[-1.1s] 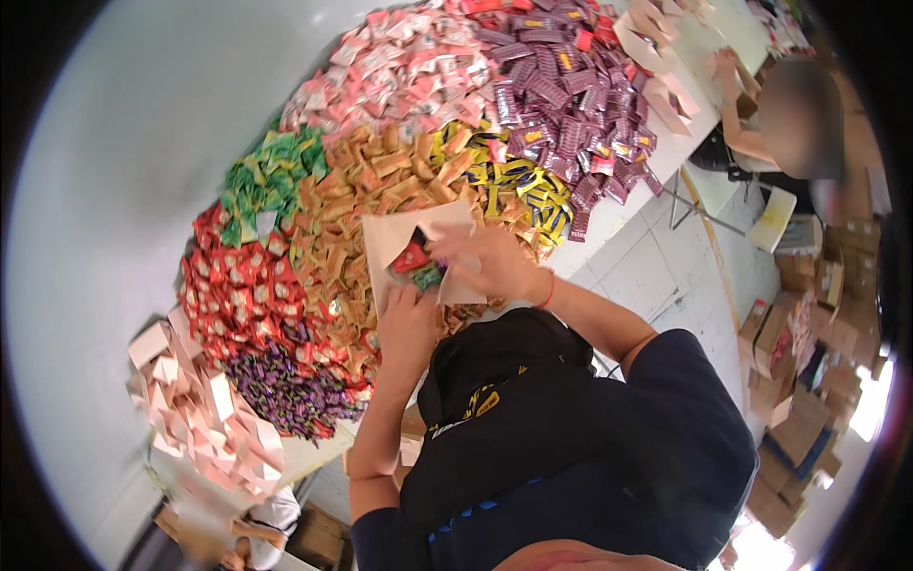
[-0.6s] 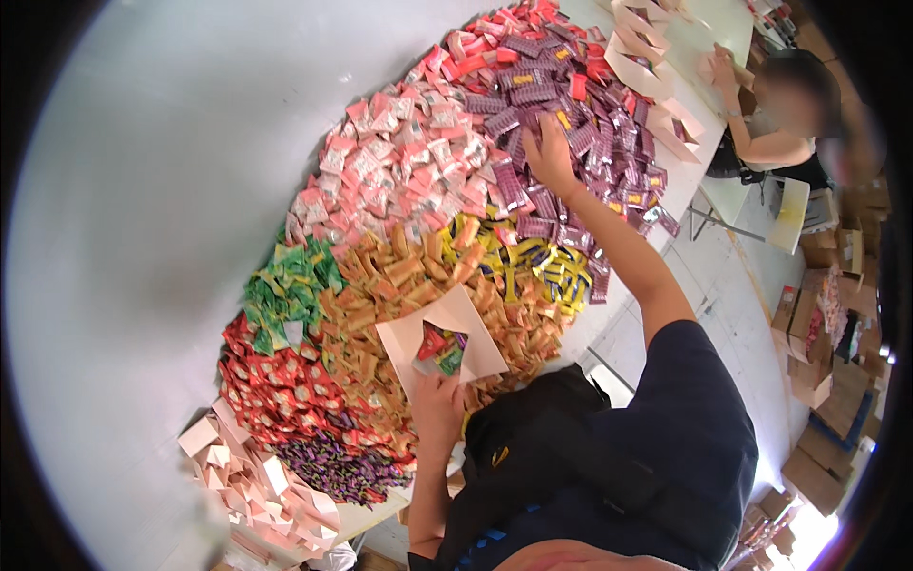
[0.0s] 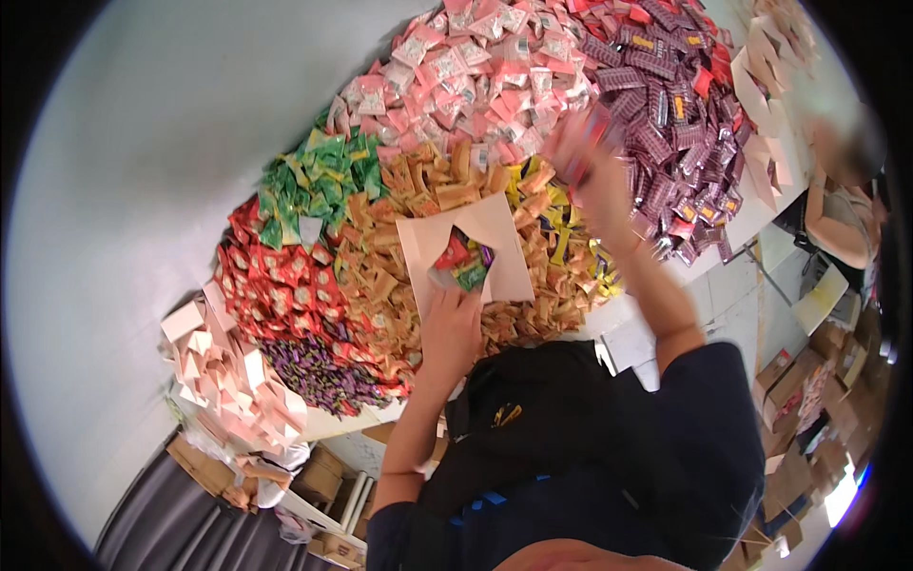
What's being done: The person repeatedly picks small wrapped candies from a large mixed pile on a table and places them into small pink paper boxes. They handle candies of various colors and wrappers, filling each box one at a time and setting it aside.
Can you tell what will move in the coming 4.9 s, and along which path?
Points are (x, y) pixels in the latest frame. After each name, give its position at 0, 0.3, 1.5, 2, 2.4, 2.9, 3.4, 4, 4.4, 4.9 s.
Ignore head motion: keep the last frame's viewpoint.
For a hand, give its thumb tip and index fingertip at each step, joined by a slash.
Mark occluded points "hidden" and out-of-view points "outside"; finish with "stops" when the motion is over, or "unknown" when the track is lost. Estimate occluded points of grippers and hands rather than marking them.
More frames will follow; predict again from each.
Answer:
pink paper box: (464, 258) (489, 319) (739, 344) (764, 210) (769, 182) stops
pink paper box: hidden hidden hidden hidden hidden hidden (250, 368) (334, 420) (351, 413) (361, 405)
handful of purple and pink wrapped candies: (588, 143) (492, 309) (724, 328) hidden hidden hidden hidden hidden hidden hidden
handful of red, green and tan wrapped candies: hidden hidden hidden hidden hidden hidden hidden (304, 320) (326, 301) (334, 200)
left hand: (479, 309)/(478, 301) (492, 347)/(495, 337) (695, 360)/(700, 353) (652, 342)/(666, 327) (452, 376)/(449, 373) (268, 384)/(270, 381) (265, 386)/(264, 384) (347, 435)/(344, 429) (378, 444)/(356, 422) (391, 432)/(367, 408)
right hand: (564, 133)/(557, 130) (509, 313)/(503, 297) (706, 367)/(717, 358) (750, 218)/(753, 217) (662, 199)/(665, 184) (465, 361)/(460, 351) (391, 360)/(390, 355) (305, 323)/(300, 313) (321, 306)/(327, 290) (333, 201)/(332, 186)

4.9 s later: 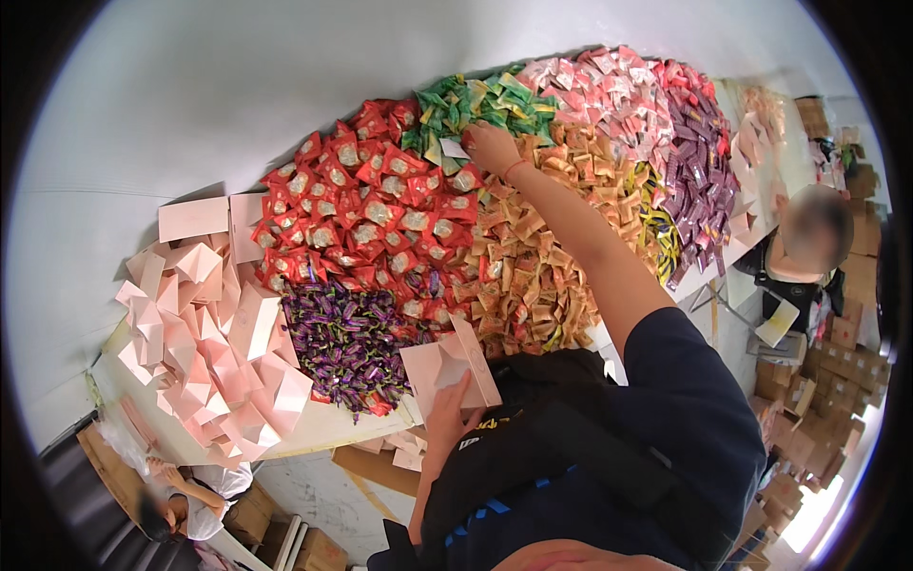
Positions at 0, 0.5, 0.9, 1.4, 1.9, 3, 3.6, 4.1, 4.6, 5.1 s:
pink paper box: (449, 371) (474, 355) (501, 314) (515, 305) (594, 267) (589, 242) (589, 225) (595, 220) stops
handful of red, green and tan wrapped candies: (469, 146) (553, 183) (581, 168) (555, 209) (594, 266) (592, 246) (591, 226) (596, 221) stops
yellow and blue wrapped candy: hidden hidden hidden hidden hidden (635, 212) (665, 175) hidden hidden hidden
left hand: (480, 407)/(466, 370) (500, 398)/(500, 367) (512, 363)/(526, 329) (530, 351)/(543, 315) (599, 319)/(606, 306) (604, 286)/(609, 282) (609, 264)/(612, 259) (615, 255)/(617, 250) (616, 249)/(618, 244) (614, 248)/(616, 241)
right hand: (471, 145)/(471, 134) (544, 189)/(549, 182) (570, 185)/(565, 178) (558, 222)/(556, 215) (602, 280)/(600, 259) (632, 214)/(637, 211) (669, 171)/(668, 171) (672, 121)/(672, 122) (669, 88)/(672, 94) (664, 97)/(669, 95)

